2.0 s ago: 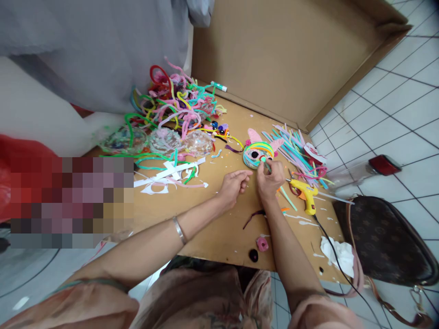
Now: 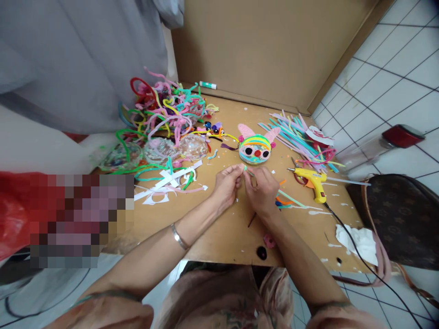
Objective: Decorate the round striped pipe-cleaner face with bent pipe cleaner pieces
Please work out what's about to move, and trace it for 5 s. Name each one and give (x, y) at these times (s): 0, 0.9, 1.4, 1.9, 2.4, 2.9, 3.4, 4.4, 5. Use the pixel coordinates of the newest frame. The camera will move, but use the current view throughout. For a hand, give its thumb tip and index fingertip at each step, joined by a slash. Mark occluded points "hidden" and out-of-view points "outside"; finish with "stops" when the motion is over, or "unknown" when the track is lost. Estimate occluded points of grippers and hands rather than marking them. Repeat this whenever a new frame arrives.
light green pipe cleaner: (252, 176) (250, 176) (253, 174) (251, 173) (250, 176) (284, 190) (256, 174) (249, 167) (255, 175)
left hand: (249, 163)/(241, 173) (247, 165)/(236, 174) (247, 165)/(238, 175) (248, 163)/(237, 175) (247, 164)/(238, 176) (247, 163)/(236, 176) (248, 161)/(242, 173) (235, 155)/(226, 161) (251, 169)/(247, 174)
right hand: (246, 171)/(244, 172) (245, 171)/(244, 176) (246, 172)/(243, 172) (246, 171)/(244, 171) (245, 172)/(243, 172) (243, 172)/(243, 178) (248, 171)/(244, 170) (254, 170)/(253, 175) (248, 174)/(243, 166)

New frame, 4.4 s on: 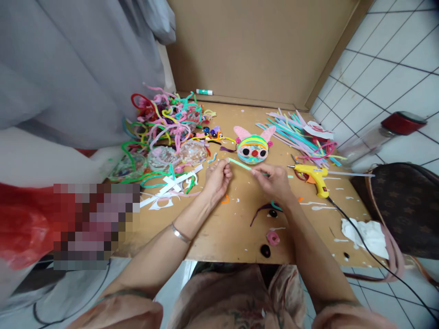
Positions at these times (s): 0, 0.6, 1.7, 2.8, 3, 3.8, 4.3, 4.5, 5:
light green pipe cleaner: (247, 167) (254, 174) (254, 176) (255, 177) (258, 175) (261, 173) (260, 173) (263, 173) (252, 189)
left hand: (233, 157)/(225, 163) (249, 169)/(246, 174) (249, 169)/(246, 175) (247, 166)/(244, 176) (248, 166)/(245, 176) (251, 168)/(248, 177) (250, 168)/(247, 177) (252, 170)/(249, 178) (243, 189)/(245, 192)
right hand: (252, 170)/(252, 175) (247, 174)/(242, 166) (248, 173)/(245, 175) (248, 175)/(245, 178) (252, 172)/(249, 176) (255, 171)/(253, 175) (256, 172)/(254, 176) (259, 171)/(258, 176) (257, 191)/(255, 194)

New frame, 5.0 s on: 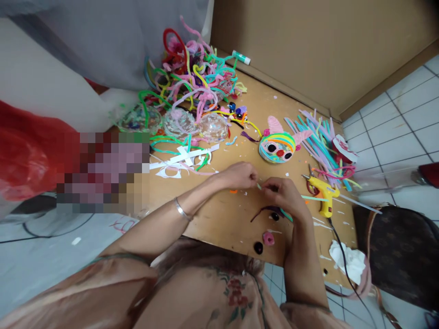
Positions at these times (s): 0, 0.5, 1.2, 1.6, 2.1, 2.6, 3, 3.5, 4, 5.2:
round striped pipe-cleaner face with pink ears: (277, 148) (277, 148) (273, 147) (319, 117) (385, 76) (354, 102) (309, 127) (298, 109) (277, 144) (277, 143)
light green pipe cleaner: (261, 187) (278, 202) stops
left hand: (253, 184)/(254, 188) (256, 155)/(251, 131) (266, 161)/(265, 137) (290, 133)/(298, 97) (331, 106)/(348, 54) (320, 118)/(322, 84) (286, 138)/(284, 114) (279, 125)/(277, 104) (266, 151)/(265, 136) (263, 152)/(263, 135)
right hand: (266, 191)/(262, 193) (321, 160)/(304, 160) (303, 147)/(287, 146) (384, 112)/(334, 119) outside/(398, 90) (412, 98)/(360, 116) (340, 127)/(320, 136) (312, 110)/(304, 122) (288, 143)/(285, 147) (285, 149)/(283, 146)

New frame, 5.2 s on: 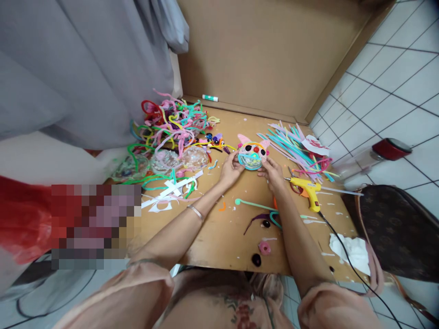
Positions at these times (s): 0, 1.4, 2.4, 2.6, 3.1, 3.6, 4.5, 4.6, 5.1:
light green pipe cleaner: (262, 207) (262, 207) (262, 207) (262, 207) (248, 199) (270, 164) (242, 171) (242, 170) (251, 164)
left hand: (244, 166)/(240, 152) (244, 166)/(240, 152) (235, 171)/(239, 161) (233, 175)/(238, 166) (251, 191)/(251, 191) (257, 193)/(252, 191) (227, 166)/(231, 163) (227, 166)/(229, 163) (232, 164)/(232, 164)
right hand: (260, 159)/(260, 157) (263, 158)/(267, 156) (267, 166)/(265, 167) (274, 163)/(272, 164) (252, 200)/(248, 201) (263, 181)/(261, 169) (252, 176)/(248, 176) (254, 177)/(252, 176) (268, 170)/(265, 171)

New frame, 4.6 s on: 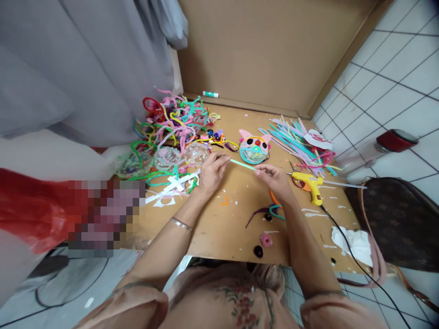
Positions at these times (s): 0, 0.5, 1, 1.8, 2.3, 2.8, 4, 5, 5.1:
light green pipe cleaner: (244, 164) (253, 159) (252, 157) (247, 162) (252, 148) (266, 146) (255, 149) (257, 147) (261, 149)
left hand: (229, 160)/(231, 158) (234, 159)/(234, 159) (235, 154)/(239, 153) (232, 149)/(232, 149) (229, 148)/(221, 138) (254, 160)/(259, 159) (231, 153)/(234, 155) (239, 156)/(240, 156) (245, 159)/(245, 159)
right hand: (255, 171)/(254, 171) (270, 164)/(267, 165) (268, 164)/(265, 163) (264, 168)/(257, 167) (272, 162)/(270, 160) (271, 166)/(278, 152) (275, 163)/(271, 162) (262, 164)/(263, 164) (258, 166)/(261, 167)

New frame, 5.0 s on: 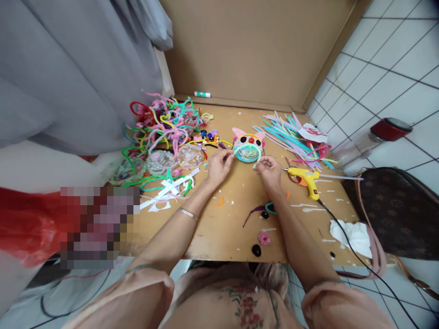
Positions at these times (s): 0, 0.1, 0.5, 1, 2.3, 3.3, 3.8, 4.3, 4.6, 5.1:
light green pipe cleaner: (250, 145) (254, 147) (259, 158) (249, 172) (247, 166) (243, 169) (255, 159) (261, 172) (239, 168) (242, 170)
left hand: (233, 156)/(235, 155) (239, 157)/(239, 158) (247, 165)/(248, 165) (245, 166)/(247, 167) (232, 154)/(227, 157) (195, 139)/(190, 145) (246, 162)/(244, 168) (238, 156)/(235, 155) (243, 162)/(243, 157) (244, 171)/(243, 167)
right hand: (256, 162)/(258, 162) (252, 164)/(255, 164) (246, 167)/(249, 167) (249, 167)/(246, 171) (255, 172)/(256, 177) (250, 176)/(250, 182) (259, 164)/(255, 168) (259, 173)/(264, 181) (250, 179)/(250, 186) (251, 181)/(250, 185)

